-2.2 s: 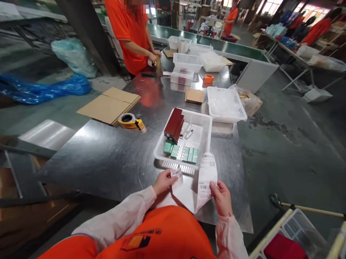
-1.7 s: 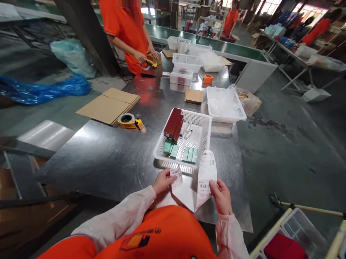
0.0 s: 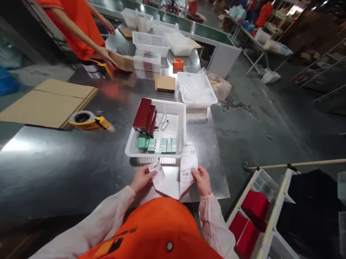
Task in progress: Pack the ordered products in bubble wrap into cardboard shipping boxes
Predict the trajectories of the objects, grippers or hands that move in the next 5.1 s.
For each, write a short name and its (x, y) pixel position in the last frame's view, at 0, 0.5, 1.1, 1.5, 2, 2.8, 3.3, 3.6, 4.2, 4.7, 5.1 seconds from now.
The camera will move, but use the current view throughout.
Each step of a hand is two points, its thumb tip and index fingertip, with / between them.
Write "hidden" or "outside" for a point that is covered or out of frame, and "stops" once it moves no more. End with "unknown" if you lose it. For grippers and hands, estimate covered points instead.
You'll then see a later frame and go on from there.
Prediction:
long white shipping label strip: (185, 179) (182, 177) (178, 177) (176, 178) (176, 178) (175, 179) (175, 179) (175, 179) (180, 178) (184, 174) (182, 173)
left hand: (159, 171)/(156, 169) (162, 158)/(166, 164) (170, 152)/(178, 159) (169, 152)/(176, 159) (169, 152)/(175, 160) (168, 153)/(174, 161) (167, 153)/(173, 161) (171, 157)/(174, 162) (158, 146)/(159, 143) (165, 146)/(167, 139) (164, 145)/(166, 144)
right hand: (192, 168)/(192, 166) (189, 166)/(190, 164) (184, 168)/(184, 165) (182, 168)/(183, 166) (182, 169)/(182, 167) (181, 169)/(182, 168) (180, 169)/(182, 167) (180, 170)/(182, 168) (185, 167)/(187, 165) (188, 163)/(190, 163) (186, 160)/(188, 160)

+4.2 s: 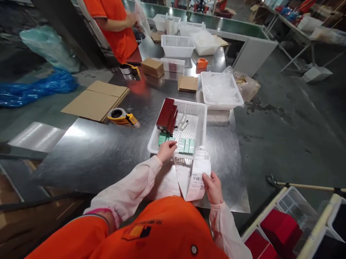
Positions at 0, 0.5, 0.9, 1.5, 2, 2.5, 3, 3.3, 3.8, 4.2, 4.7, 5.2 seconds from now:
long white shipping label strip: (196, 183) (200, 180) (199, 178) (196, 176) (196, 177) (196, 177) stops
small green product box: (162, 140) (162, 140) (162, 140) (162, 140) (162, 140) (162, 140) (164, 141) (168, 143) (169, 142) (164, 141) (160, 138) (160, 138)
left hand: (177, 146)/(178, 144) (182, 147)/(185, 141) (181, 146)/(183, 145) (165, 143)/(166, 140) (165, 144)/(165, 139) (164, 145)/(164, 139) (163, 144)/(160, 137) (165, 147)/(168, 139) (163, 148)/(170, 140) (164, 145)/(162, 138) (185, 129)/(185, 128) unknown
right hand: (203, 173)/(204, 171) (207, 169)/(207, 169) (203, 165)/(205, 165) (200, 163)/(203, 163) (200, 165)/(203, 164) (199, 164)/(203, 164) (199, 164)/(203, 164) (199, 164)/(202, 164) (199, 164)/(203, 163) (199, 164)/(202, 164) (200, 162)/(202, 162) (201, 161)/(203, 161)

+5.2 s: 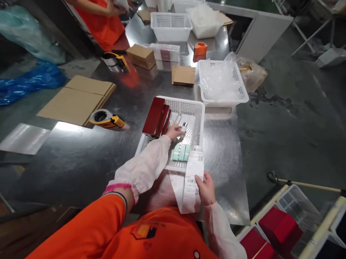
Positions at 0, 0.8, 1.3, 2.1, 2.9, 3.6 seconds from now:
small clear bottle with black cap: (178, 129) (178, 133) (177, 132) (172, 132) stops

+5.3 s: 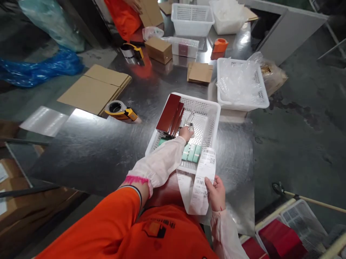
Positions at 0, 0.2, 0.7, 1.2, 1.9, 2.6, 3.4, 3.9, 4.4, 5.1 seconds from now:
long white shipping label strip: (200, 191) (200, 191) (199, 191) (200, 190) (200, 191) (200, 191) (199, 191) (199, 191) (196, 190) (198, 183)
small clear bottle with black cap: (191, 130) (196, 131) (196, 141) (196, 141) (196, 141) (196, 141) (196, 141) (196, 141) (196, 141) (191, 131)
left hand: (194, 134)/(194, 131) (191, 130)/(193, 124) (175, 115)/(169, 105) (178, 107)/(175, 106) (175, 116)/(170, 107) (177, 118)/(166, 102) (173, 115)/(165, 102) (196, 157)/(193, 159) (198, 171)/(196, 168) (190, 137)/(190, 132)
right hand: (206, 177)/(209, 176) (206, 177)/(209, 175) (206, 177)/(209, 175) (206, 177)/(209, 174) (205, 177)/(209, 175) (205, 178)/(209, 176) (205, 178)/(208, 176) (206, 178)/(209, 176) (202, 176)/(205, 173) (206, 163)/(208, 161)

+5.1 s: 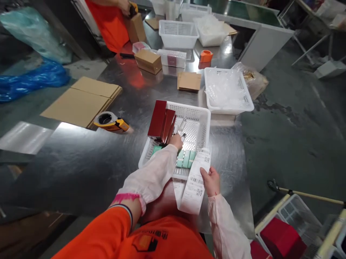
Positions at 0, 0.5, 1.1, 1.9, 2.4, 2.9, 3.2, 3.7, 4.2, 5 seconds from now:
long white shipping label strip: (194, 189) (195, 187) (195, 187) (195, 186) (195, 187) (214, 200) (224, 197) (225, 189) (222, 172) (208, 173)
white perforated plastic product basket: (177, 141) (177, 141) (177, 141) (177, 141) (177, 141) (177, 141) (176, 132) (174, 121) stops
small clear bottle with black cap: (183, 138) (193, 135) (185, 127) (180, 131) (190, 133) stops
left hand: (183, 143)/(183, 138) (191, 140)/(195, 135) (190, 134)/(194, 134) (186, 140)/(186, 135) (186, 143)/(186, 137) (178, 177)/(178, 172) (182, 161)/(181, 159) (194, 188)/(192, 171) (197, 192)/(201, 190) (199, 196)/(199, 193)
right hand: (200, 167)/(202, 166) (201, 166)/(203, 166) (200, 166)/(202, 166) (200, 166)/(203, 165) (200, 166)/(203, 165) (224, 178)/(226, 176) (237, 178)/(239, 176) (234, 169)/(234, 167) (226, 148)/(227, 143) (213, 154)/(215, 149)

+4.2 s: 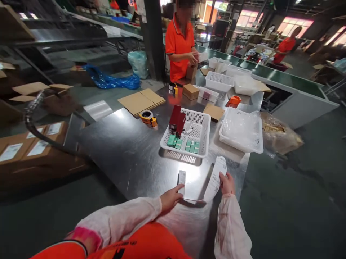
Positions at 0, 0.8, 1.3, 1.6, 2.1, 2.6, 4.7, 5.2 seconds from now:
long white shipping label strip: (208, 194) (195, 190) (193, 189) (193, 189) (192, 190) (192, 191) (205, 175) (200, 176)
left hand: (178, 200)/(183, 201) (177, 205)/(179, 202) (173, 204)/(175, 190) (174, 206)/(176, 197) (173, 208)/(176, 200) (171, 209)/(175, 204) (101, 179)/(104, 179) (104, 180)/(100, 179)
right hand: (219, 172)/(223, 171) (207, 175)/(211, 173) (207, 175)/(211, 174) (207, 175)/(211, 174) (207, 175)/(211, 174) (207, 175)/(211, 174) (189, 183)/(196, 178) (195, 175)/(200, 180)

